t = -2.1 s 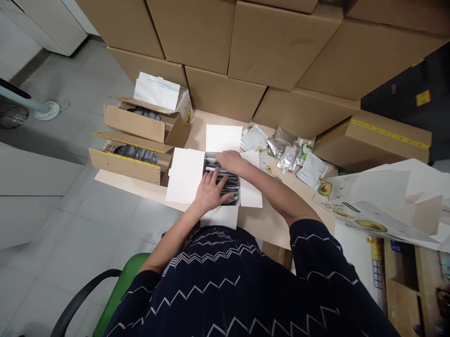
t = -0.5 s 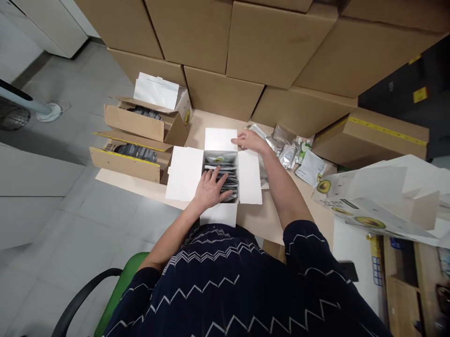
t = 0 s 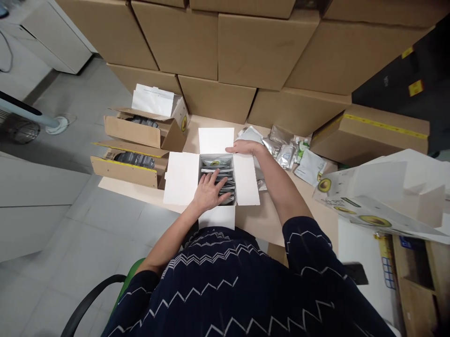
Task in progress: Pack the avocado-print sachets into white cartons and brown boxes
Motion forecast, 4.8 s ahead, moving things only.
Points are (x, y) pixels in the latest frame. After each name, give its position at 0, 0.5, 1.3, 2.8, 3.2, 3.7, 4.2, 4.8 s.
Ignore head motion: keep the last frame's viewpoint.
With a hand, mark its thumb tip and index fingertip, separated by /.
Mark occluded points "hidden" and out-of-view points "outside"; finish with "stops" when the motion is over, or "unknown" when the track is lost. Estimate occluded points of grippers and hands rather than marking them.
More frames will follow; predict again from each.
white avocado-print carton: (217, 180) (229, 169) (227, 171) (229, 164) (229, 169) (230, 171) (209, 143) (207, 117)
white avocado-print carton: (373, 192) (373, 192) (373, 192) (373, 192) (373, 192) (373, 192) (373, 192) (390, 183)
left hand: (229, 193)/(227, 178) (214, 180)/(216, 172) (214, 203)/(198, 183) (219, 175)/(198, 149) (218, 176)/(198, 146) (218, 188)/(222, 173) (210, 160)/(206, 147) (216, 133)/(207, 116)
right hand: (226, 151)/(235, 155) (258, 162)/(262, 170) unknown

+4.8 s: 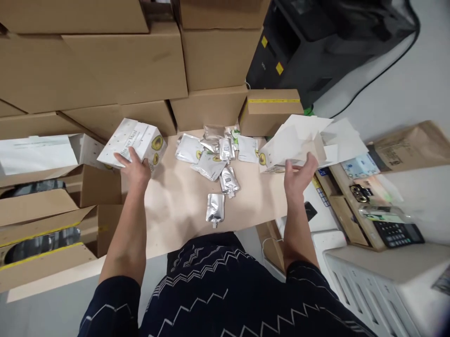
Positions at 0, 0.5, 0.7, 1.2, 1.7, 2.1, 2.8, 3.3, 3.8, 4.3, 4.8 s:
white avocado-print carton: (292, 148) (295, 154) (284, 163) (173, 207) (171, 212) (172, 198) (175, 200) (179, 203) (187, 205) (186, 206) (187, 202)
silver foil sachet: (215, 208) (215, 208) (215, 208) (215, 208) (215, 208) (216, 209) (214, 197) (217, 191) (185, 214) (196, 222) hidden
right hand: (285, 162)/(300, 151) (278, 162)/(277, 169) (274, 178)/(270, 179) (205, 222)/(198, 212) (211, 227)/(201, 230) (230, 211)/(219, 208) (214, 218)/(208, 218) (223, 194)/(216, 188) (189, 213)/(183, 210) (188, 228)/(188, 229) (228, 177)/(226, 170)

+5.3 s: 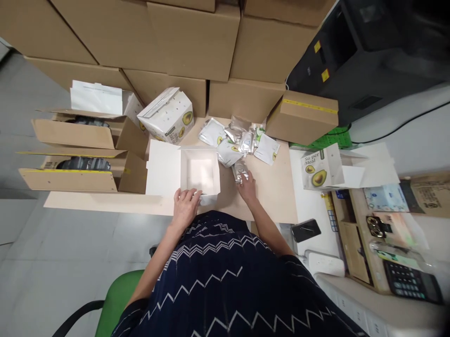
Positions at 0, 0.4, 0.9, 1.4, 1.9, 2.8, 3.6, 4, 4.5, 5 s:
silver foil sachet: (240, 171) (236, 179) (200, 161) (203, 185) (204, 187) (202, 188) hidden hidden hidden hidden
avocado-print sachet: (229, 154) (229, 154) (229, 154) (229, 154) (229, 154) (230, 148) (188, 162) (192, 169) (199, 180) (202, 178)
left hand: (198, 199)/(201, 191) (198, 199)/(202, 191) (199, 199)/(201, 192) (198, 199)/(200, 190) (199, 199)/(199, 185) (198, 199)/(200, 185) (200, 199)/(198, 184) (201, 199)/(199, 184) (201, 191)/(196, 176) (198, 187)/(196, 173)
right hand: (241, 183)/(241, 174) (243, 177)/(242, 176) (214, 163)/(213, 159) (196, 187)/(198, 187) (195, 181)/(187, 173) (238, 153)/(234, 149) (201, 160)/(197, 163) (202, 165)/(200, 168) (199, 180)/(199, 180) (198, 151)/(196, 155)

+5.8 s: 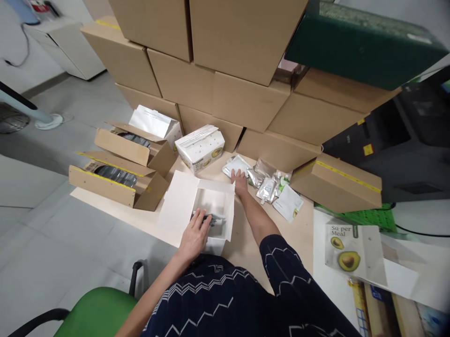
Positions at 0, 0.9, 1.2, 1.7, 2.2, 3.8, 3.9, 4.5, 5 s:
avocado-print sachet: (237, 168) (230, 189) (209, 204) (210, 209) (209, 212) hidden hidden hidden hidden
avocado-print sachet: (288, 203) (288, 203) (288, 203) (288, 203) (288, 203) (276, 203) (230, 210) (210, 209) (210, 210)
right hand: (234, 182)/(234, 170) (254, 201)/(240, 187) (223, 206)/(211, 204) (214, 215)/(212, 212) (210, 211)/(208, 212) (285, 218)/(277, 213) (252, 215)/(244, 209) (217, 204)/(213, 202) (213, 207)/(213, 208)

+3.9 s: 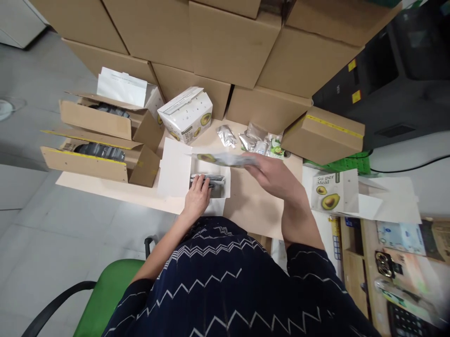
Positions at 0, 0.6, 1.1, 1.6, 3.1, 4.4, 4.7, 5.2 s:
avocado-print sachet: (225, 159) (205, 170) (205, 173) (207, 173) hidden hidden hidden hidden
silver foil sachet: (261, 148) (261, 148) (261, 148) (261, 148) (268, 152) (211, 175) stops
right hand: (246, 165)/(238, 162) (211, 166)/(208, 167) (208, 172)/(208, 173) (208, 175)/(211, 177) (292, 154)/(285, 154) (205, 169)/(208, 169) (208, 172)/(209, 172) (208, 171)/(208, 175)

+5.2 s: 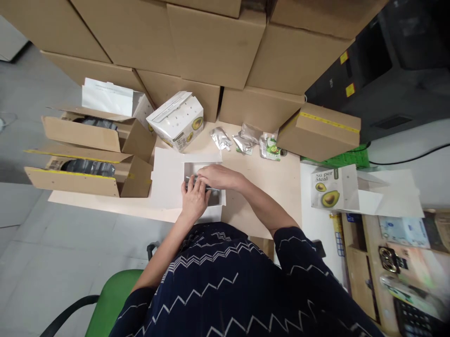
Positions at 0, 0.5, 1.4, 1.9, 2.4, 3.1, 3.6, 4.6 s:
silver foil sachet: (220, 139) (220, 139) (220, 139) (220, 139) (222, 139) (234, 130) (200, 171) (205, 174)
right hand: (201, 181)/(202, 184) (227, 151)/(229, 147) (214, 148)/(217, 152) (208, 150)/(217, 152) (226, 152)/(224, 149) (267, 120)/(258, 124) (190, 161)/(195, 161) (192, 168)/(197, 171)

